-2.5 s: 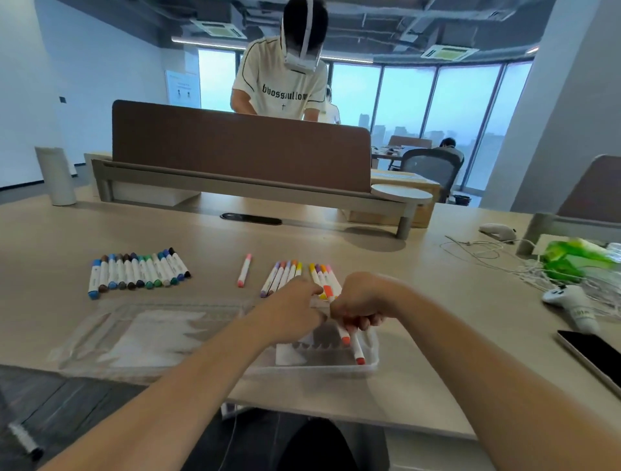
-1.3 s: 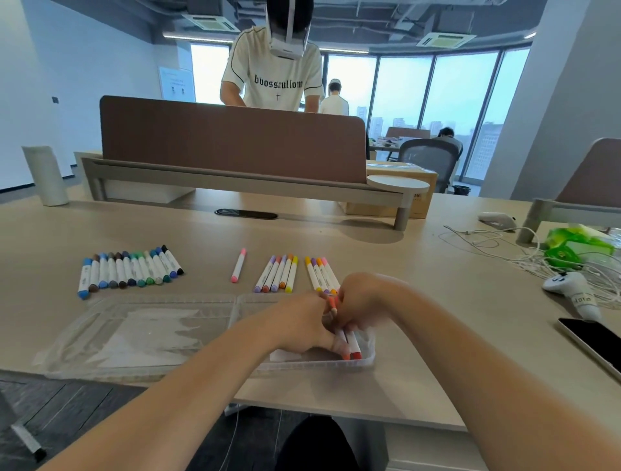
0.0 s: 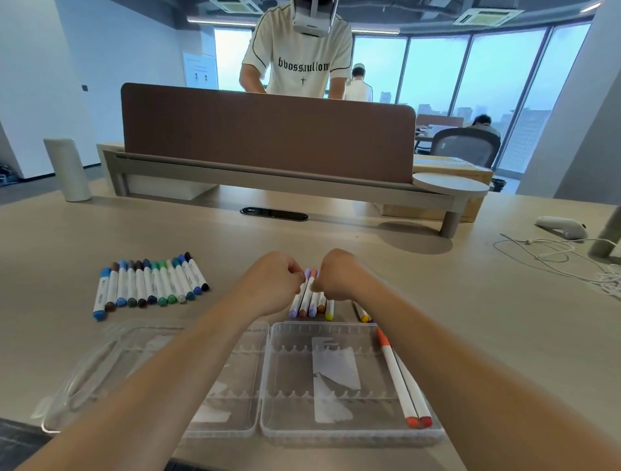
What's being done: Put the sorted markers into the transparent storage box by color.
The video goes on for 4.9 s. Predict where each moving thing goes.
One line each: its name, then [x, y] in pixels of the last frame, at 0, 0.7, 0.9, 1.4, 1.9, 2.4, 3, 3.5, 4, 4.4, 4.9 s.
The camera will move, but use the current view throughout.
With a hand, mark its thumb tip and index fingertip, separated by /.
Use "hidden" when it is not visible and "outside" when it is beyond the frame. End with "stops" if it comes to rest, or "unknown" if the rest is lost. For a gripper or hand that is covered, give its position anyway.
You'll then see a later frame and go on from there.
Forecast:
brick-red capped marker: [309, 293] [316, 296] [344, 319] [386, 379] [392, 370] [385, 380] stops
coral pink capped marker: [271, 279] [271, 279] [271, 279] [271, 279] [271, 279] [271, 279] [270, 284] [294, 287] [374, 373] stops
left hand: [300, 270]/[303, 285] [285, 273]/[289, 292] [314, 299]/[317, 311] [374, 360]/[374, 347] [413, 411]/[391, 362] [343, 317]/[333, 320] [236, 267]/[245, 274] [265, 273]/[270, 281] [361, 369]/[370, 340] [400, 400]/[378, 366] [402, 415]/[393, 364]
right hand: [316, 281]/[328, 289] [305, 287]/[314, 300] [340, 311]/[352, 327] [391, 368]/[413, 390] [389, 369]/[417, 382] [351, 326]/[372, 346] [262, 279]/[267, 283] [294, 280]/[301, 294] [384, 357]/[395, 382] [370, 368]/[402, 388] [377, 366]/[399, 388]

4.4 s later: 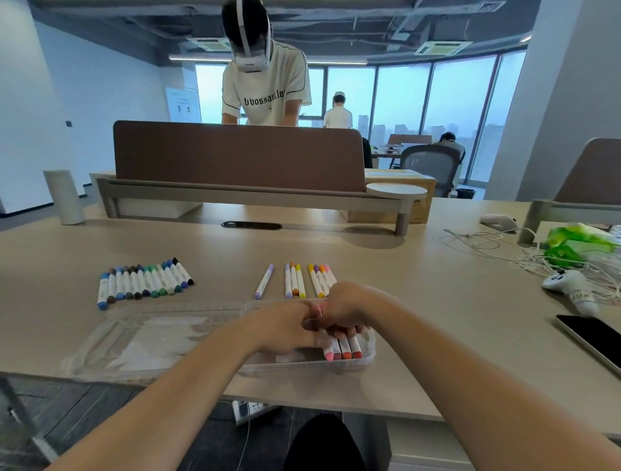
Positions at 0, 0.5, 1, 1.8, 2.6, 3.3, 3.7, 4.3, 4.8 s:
light pink capped marker: [331, 275] [331, 275] [331, 275] [336, 280] [320, 330] [316, 331] [319, 331] [321, 340] [321, 340]
left hand: [336, 339]/[326, 325] [337, 349]/[336, 320] [339, 351]/[321, 331] [314, 266]/[314, 280] [301, 324]/[305, 318] [327, 346]/[313, 331] [321, 337]/[309, 317] [297, 264]/[297, 274] [289, 266]/[292, 274]
right hand: [319, 326]/[338, 332] [323, 323]/[337, 333] [323, 325]/[337, 332] [331, 279]/[341, 289] [314, 322]/[329, 331] [298, 327]/[326, 330] [306, 322]/[326, 333] [326, 273]/[329, 276] [312, 269]/[319, 273]

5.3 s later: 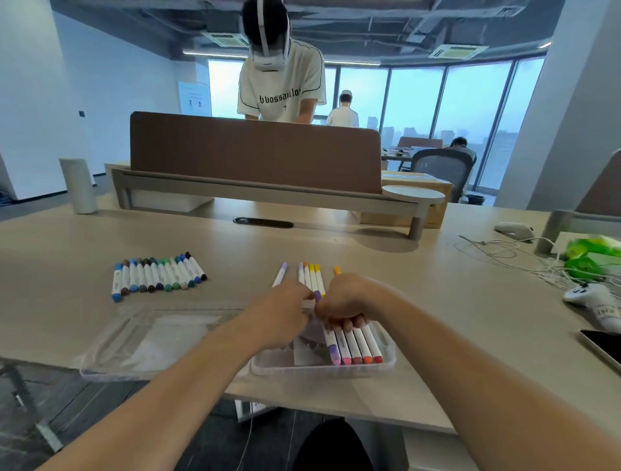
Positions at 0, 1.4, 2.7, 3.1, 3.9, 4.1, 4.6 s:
dark purple capped marker: [327, 329] [325, 343] stops
lavender capped marker: [279, 277] [279, 277] [312, 335] [317, 333] [315, 344] stops
left hand: [310, 310]/[317, 298] [265, 261]/[274, 267] [294, 327]/[311, 318] [321, 344]/[313, 328] [288, 265]/[293, 272] [284, 259]/[288, 268] [275, 264]/[277, 274]
right hand: [328, 312]/[336, 321] [293, 283]/[296, 291] [307, 322]/[326, 335] [316, 320]/[336, 333] [306, 292]/[321, 291] [298, 276]/[312, 275] [293, 276]/[298, 280]

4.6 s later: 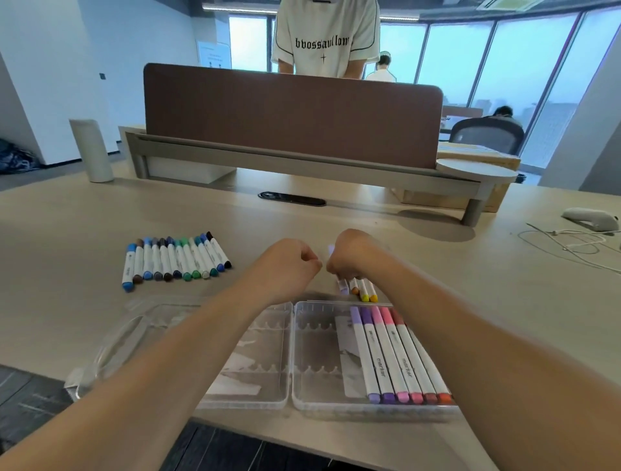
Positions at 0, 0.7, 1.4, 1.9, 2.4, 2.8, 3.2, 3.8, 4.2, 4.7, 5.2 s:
pale periwinkle capped marker: [338, 271] [355, 353] [355, 347] [351, 357] stops
ochre brown capped marker: [351, 281] [351, 281] [351, 281] [351, 281] [347, 273] [346, 305] [342, 360] stops
orange capped marker: [399, 280] [399, 280] [399, 280] [399, 280] [399, 280] [399, 280] [399, 280] [399, 280] [397, 280] [396, 281] [339, 332]
left hand: [316, 256]/[317, 267] [332, 340]/[348, 336] [368, 374]/[358, 331] [329, 260]/[337, 266] [327, 257]/[331, 265] [319, 283]/[330, 278] [325, 338]/[344, 327] [359, 371]/[349, 334] [365, 279]/[363, 277] [364, 263]/[369, 260] [317, 289]/[328, 275]
right hand: [334, 269]/[339, 273] [359, 336]/[382, 360] [358, 344]/[384, 356] [355, 272]/[367, 279] [348, 269]/[352, 274] [341, 298]/[355, 316] [337, 325]/[369, 362] [347, 344]/[373, 359] [386, 290]/[399, 300] [397, 284]/[403, 285] [340, 319]/[355, 340]

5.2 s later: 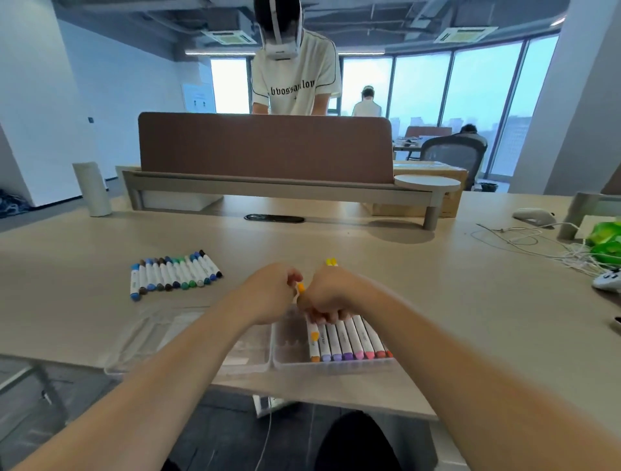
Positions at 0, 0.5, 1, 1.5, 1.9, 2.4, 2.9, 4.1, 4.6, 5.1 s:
orange capped marker: [308, 312] [305, 331] [306, 330] [304, 341] stops
golden yellow capped marker: [330, 264] [330, 264] [330, 264] [330, 264] [332, 270] [307, 294] [292, 332] [246, 319] stops
lemon yellow capped marker: [335, 264] [335, 264] [335, 264] [335, 264] [335, 264] [335, 264] [335, 264] [332, 275] [289, 311] [284, 333]
left hand: [291, 283]/[300, 273] [304, 337]/[301, 322] [311, 356]/[311, 326] [320, 269]/[318, 275] [331, 263]/[330, 271] [294, 278]/[300, 270] [294, 333]/[296, 321] [315, 264]/[315, 267] [268, 288]/[277, 274] [290, 341]/[284, 324]
right hand: [309, 304]/[320, 316] [311, 319]/[326, 329] [306, 320]/[325, 328] [343, 272]/[349, 277] [345, 278]/[349, 283] [311, 295]/[317, 306] [296, 320]/[310, 330] [329, 273]/[336, 275] [294, 306]/[300, 318] [286, 323]/[303, 332]

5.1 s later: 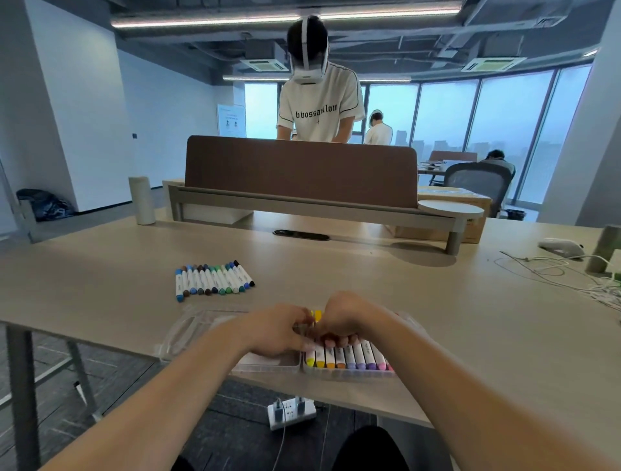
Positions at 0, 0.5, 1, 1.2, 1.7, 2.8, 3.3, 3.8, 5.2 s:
lemon yellow capped marker: [312, 340] [302, 336] [269, 320] [264, 319] [265, 324] stops
teal capped marker: [235, 278] [235, 278] [235, 278] [235, 278] [235, 278] [238, 280] [240, 284] [253, 321] [265, 330]
left hand: [319, 347]/[312, 332] [308, 343]/[300, 323] [274, 326]/[269, 312] [270, 322]/[265, 310] [209, 270]/[212, 283] [205, 263]/[210, 272] [215, 270]/[223, 273] [243, 314]/[238, 321] [190, 252]/[195, 259]
right hand: [315, 331]/[332, 340] [303, 328]/[320, 335] [268, 315]/[283, 318] [263, 314]/[277, 316] [248, 295]/[253, 296] [236, 273]/[236, 273] [235, 277]/[240, 285] [249, 310]/[256, 318] [226, 273]/[225, 274]

